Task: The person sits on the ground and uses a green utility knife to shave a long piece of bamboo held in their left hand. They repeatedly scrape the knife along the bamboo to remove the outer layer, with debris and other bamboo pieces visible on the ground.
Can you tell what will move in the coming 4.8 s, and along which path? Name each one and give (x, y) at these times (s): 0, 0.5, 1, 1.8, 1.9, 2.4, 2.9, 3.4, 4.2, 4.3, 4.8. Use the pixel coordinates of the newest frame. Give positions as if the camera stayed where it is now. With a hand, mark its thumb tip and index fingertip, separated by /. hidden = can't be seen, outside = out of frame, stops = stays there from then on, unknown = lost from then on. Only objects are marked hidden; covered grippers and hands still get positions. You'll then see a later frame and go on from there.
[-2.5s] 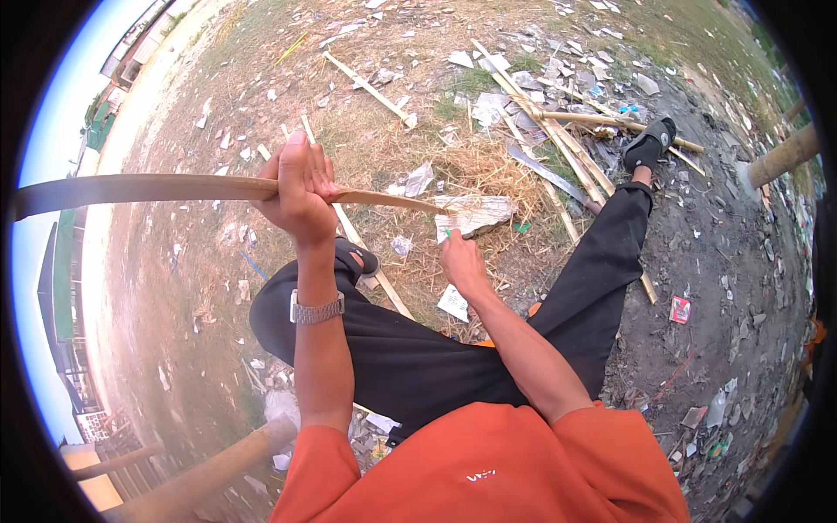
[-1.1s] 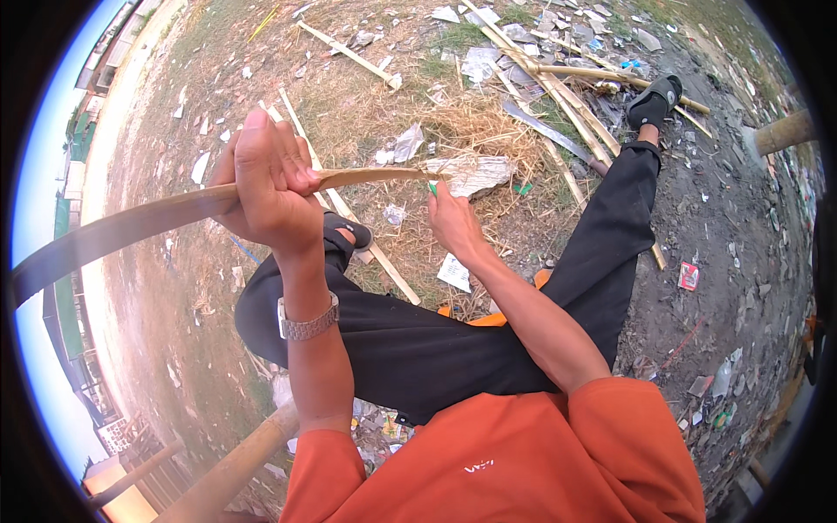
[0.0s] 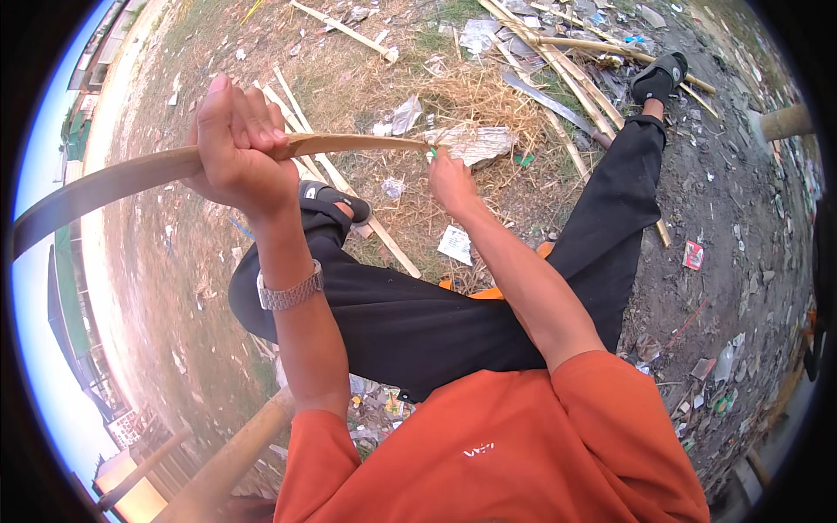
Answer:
long bamboo strip: (186, 161) (179, 167) (193, 138) (167, 167) (168, 167) (181, 149) (184, 102) (189, 94) (199, 100) (200, 96) (191, 123)
green utility knife: (430, 156) (442, 162) (441, 151) (533, 203) stops
long machete: (558, 109) (558, 109) (558, 109) (558, 109) (552, 98) (531, 91) (437, 169) (435, 161) (408, 85) (434, 151) (439, 116)
left hand: (216, 88)/(235, 146) (209, 90)/(223, 149) (234, 59)/(240, 124) (189, 97)/(206, 156) (192, 97)/(209, 158) (208, 76)/(235, 120) (202, 54)/(245, 83) (235, 45)/(260, 95) (230, 38)/(252, 87) (232, 41)/(252, 89) (219, 56)/(245, 100)
right hand: (438, 166)/(442, 163) (431, 159)/(431, 170) (448, 156)/(452, 156) (588, 149)/(597, 137) (591, 152)/(602, 136) (566, 136)/(574, 130) (479, 205)/(495, 207) (487, 202)/(498, 203) (460, 163)/(474, 168) (486, 197)/(496, 198) (494, 182)/(501, 186)

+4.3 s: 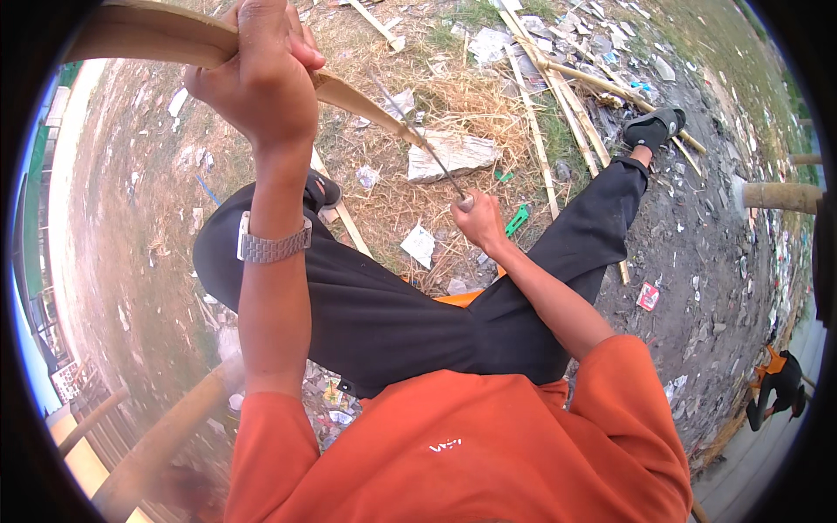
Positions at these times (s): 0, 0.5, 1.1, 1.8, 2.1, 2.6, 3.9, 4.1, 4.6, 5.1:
long bamboo strip: (217, 43) (198, 72) (198, 66) (210, 63) (212, 57) (212, 55) (237, 73) (215, 76) (219, 66) (216, 99)
green utility knife: (513, 225) (513, 225) (513, 225) (513, 225) (513, 225) (513, 225) (513, 225) (499, 224) (557, 145) (383, 208)
long machete: (437, 160) (451, 129) (449, 146) (434, 140) (462, 172) (454, 173) (550, 118) stops
left hand: outside/(276, 51) (250, 4)/(263, 61) (220, 7)/(265, 59) (235, 10)/(272, 68) (247, 10)/(276, 66) (244, 11)/(274, 67) (310, 2)/(319, 49) (301, 6)/(312, 56) (344, 11)/(343, 65) (335, 29)/(345, 88)
right hand: (463, 207)/(472, 210) (474, 195)/(479, 200) (469, 208)/(474, 213) (453, 208)/(463, 205) (471, 220)/(481, 218) (462, 224)/(470, 227) (505, 223)/(501, 211) (504, 223)/(504, 216) (493, 189)/(494, 176) (402, 188)/(413, 176)

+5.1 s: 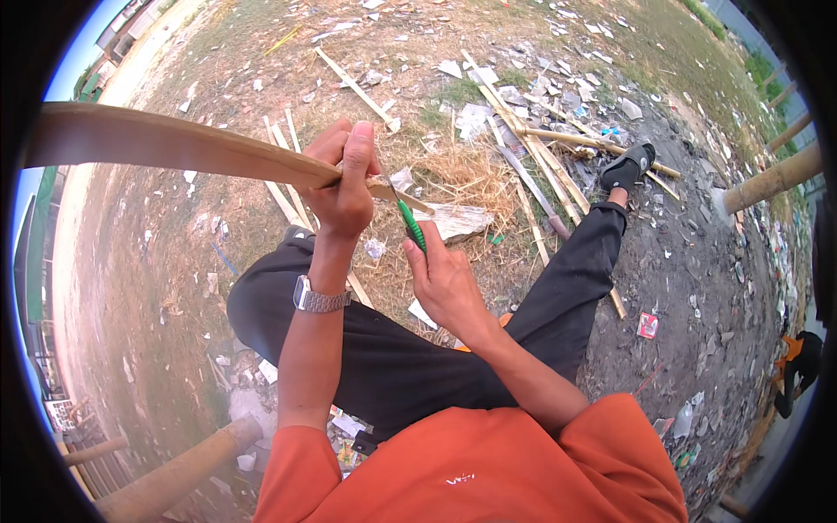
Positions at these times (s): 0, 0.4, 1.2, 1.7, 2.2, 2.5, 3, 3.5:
long bamboo strip: (277, 165) (279, 163) (270, 168) (265, 160) (276, 191) (276, 186) (282, 183) (279, 189)
green utility knife: (409, 221) (412, 219) (409, 222) (468, 231) (424, 211) (418, 207) (451, 215) (437, 207)
left hand: (361, 123)/(368, 165) (358, 121)/(366, 165) (348, 126)/(358, 169) (353, 124)/(359, 170) (346, 134)/(360, 177) (337, 131)/(356, 172) (348, 139)/(360, 187) (355, 136)/(367, 182)
right hand: (409, 243)/(416, 235) (409, 242)/(422, 244) (400, 236)/(412, 241) (430, 230)/(437, 240) (413, 219)/(411, 237) (407, 220)/(409, 241) (423, 230)/(421, 253) (419, 226)/(415, 243)

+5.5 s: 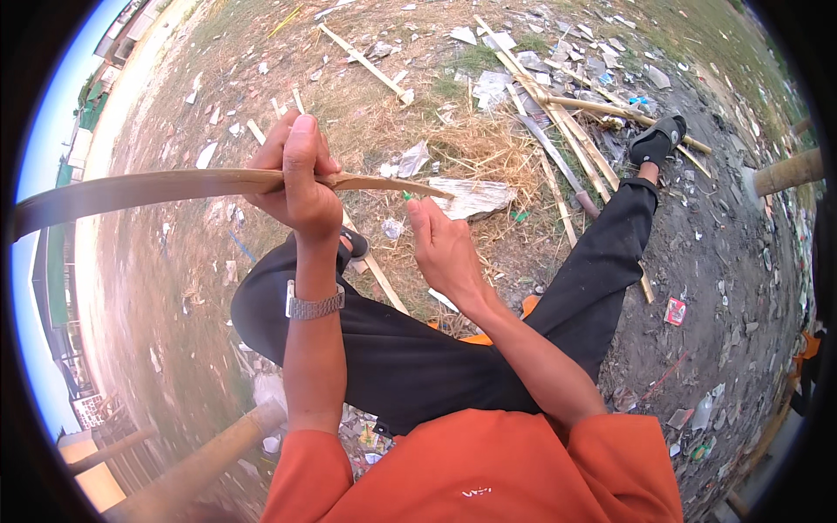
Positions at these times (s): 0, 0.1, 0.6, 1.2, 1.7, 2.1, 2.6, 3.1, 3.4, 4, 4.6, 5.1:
long bamboo strip: (238, 180) (238, 181) (234, 172) (224, 177) (224, 160) (223, 172) (242, 174) (235, 173) (245, 170) (243, 165) (234, 166) (250, 186)
green utility knife: (407, 195) (402, 191) (402, 196) (386, 195) (457, 205) (413, 205) (404, 195) (418, 197) (422, 197) (403, 190) (400, 191) (406, 186)
left hand: (302, 120)/(320, 162) (299, 119)/(323, 158) (289, 111)/(327, 140) (277, 120)/(317, 137) (302, 110)/(328, 150) (301, 117)/(322, 164) (331, 121)/(342, 171) (310, 116)/(330, 151) (313, 112)/(331, 162) (291, 108)/(329, 136) (274, 107)/(317, 144) (306, 114)/(346, 151)
right hand: (418, 205)/(418, 224) (415, 204)/(417, 222) (403, 201)/(411, 224) (385, 203)/(395, 224) (461, 209)/(464, 232) (411, 211)/(418, 241) (413, 203)/(418, 232) (421, 202)/(425, 229) (425, 203)/(429, 233) (414, 201)/(414, 231) (409, 198)/(417, 224) (417, 195)/(423, 227)

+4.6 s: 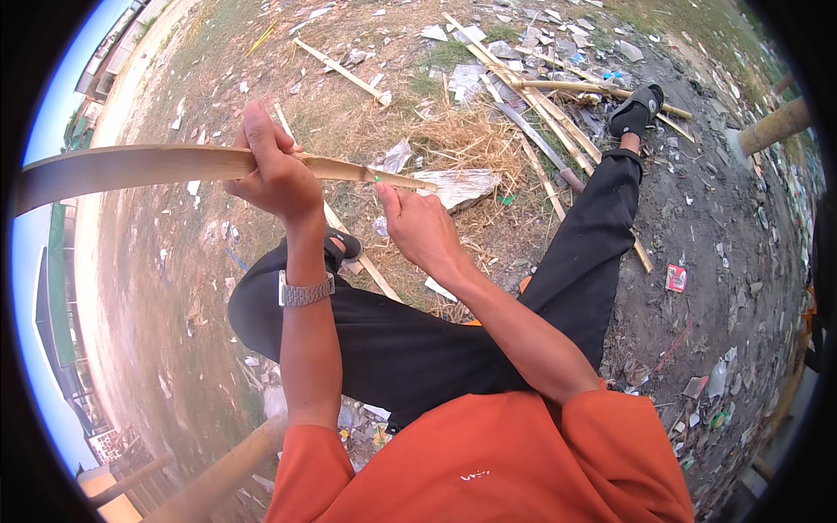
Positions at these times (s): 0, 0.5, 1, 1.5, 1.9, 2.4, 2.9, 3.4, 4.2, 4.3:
long bamboo strip: (217, 162) (232, 176) (217, 168) (226, 158) (230, 170) (234, 159) (241, 168) (227, 167) (241, 176) (244, 174)
green utility knife: (379, 180) (385, 175) (374, 171) (388, 174) (408, 183) (384, 171) (414, 184) (393, 178) (404, 174) (386, 180)
left hand: (250, 105)/(292, 136) (278, 106)/(317, 137) (264, 114)/(299, 148) (298, 104)/(327, 136) (294, 115)/(328, 148) (282, 99)/(313, 133) (291, 103)/(325, 138) (275, 108)/(305, 143) (292, 107)/(318, 146) (294, 108)/(316, 149)
right hand: (388, 185)/(400, 212) (395, 181)/(407, 213) (378, 178)/(394, 211) (393, 177)/(405, 222) (428, 206)/(439, 233) (397, 172)/(408, 219) (414, 185)/(423, 225) (405, 185)/(416, 219) (407, 177)/(413, 220) (398, 182)/(406, 225)

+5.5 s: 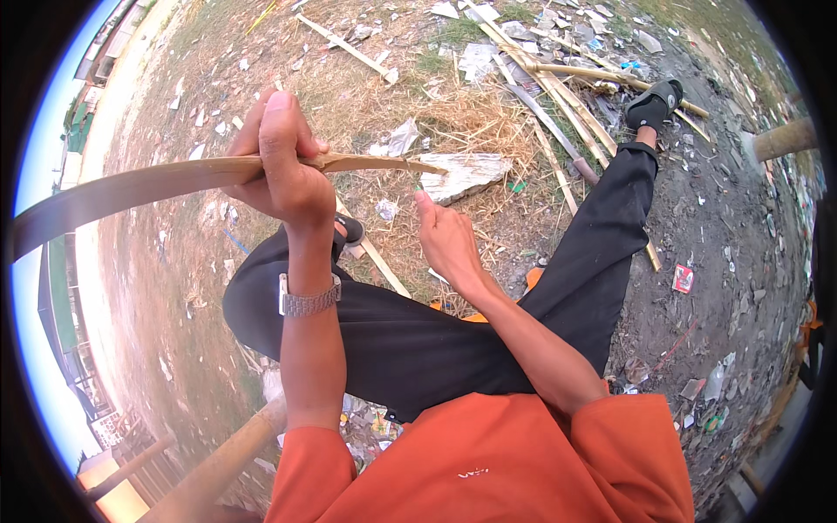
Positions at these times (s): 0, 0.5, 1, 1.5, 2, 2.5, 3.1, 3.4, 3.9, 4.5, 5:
green utility knife: (418, 188) (399, 177) (411, 180) (395, 163) (411, 173) (404, 162) (439, 197) (389, 169) (425, 175) (432, 170) (438, 179)
left hand: (276, 99)/(312, 133) (278, 97)/(317, 134) (272, 97)/(309, 138) (263, 101)/(299, 144) (278, 94)/(311, 136) (294, 100)/(325, 133) (264, 97)/(296, 140) (270, 100)/(301, 140) (289, 99)/(317, 143) (297, 102)/(324, 147) (284, 97)/(317, 135)
right hand: (416, 188)/(423, 225) (402, 188)/(409, 223) (413, 184)/(419, 221) (402, 170)/(415, 205) (415, 172)/(424, 212) (412, 169)/(420, 210) (443, 197)/(444, 230) (404, 175)/(410, 212) (426, 177)/(430, 211) (434, 176)/(435, 211) (437, 181)/(445, 212)

